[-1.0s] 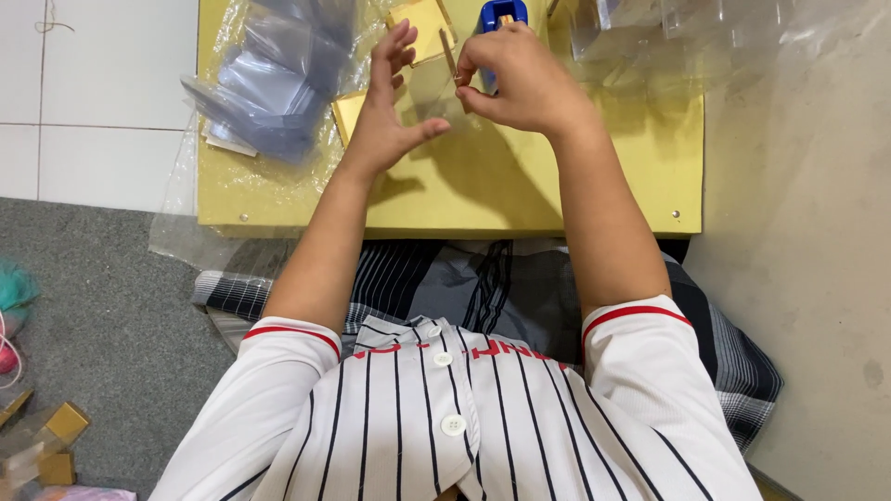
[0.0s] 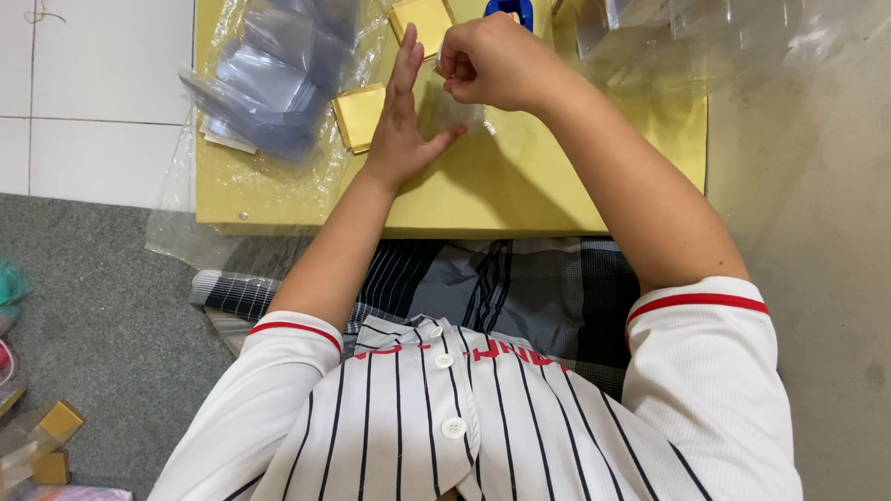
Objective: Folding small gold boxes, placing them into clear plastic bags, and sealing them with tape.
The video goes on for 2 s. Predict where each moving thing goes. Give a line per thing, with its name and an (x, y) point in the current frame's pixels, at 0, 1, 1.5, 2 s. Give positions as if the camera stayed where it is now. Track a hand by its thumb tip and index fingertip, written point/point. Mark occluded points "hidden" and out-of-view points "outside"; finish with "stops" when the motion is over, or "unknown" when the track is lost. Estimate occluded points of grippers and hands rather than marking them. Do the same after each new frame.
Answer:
small gold cardboard box piece: (445, 60) (449, 41) stops
clear plastic box sleeve: (448, 107) (435, 89) (430, 69) (439, 70)
left hand: (472, 127)/(424, 49) (453, 104)/(384, 44) (437, 96)/(399, 41) (436, 96)/(424, 98)
right hand: (460, 85)/(454, 74) (468, 63)/(465, 52) (470, 48)/(461, 33) (462, 52)/(457, 44)

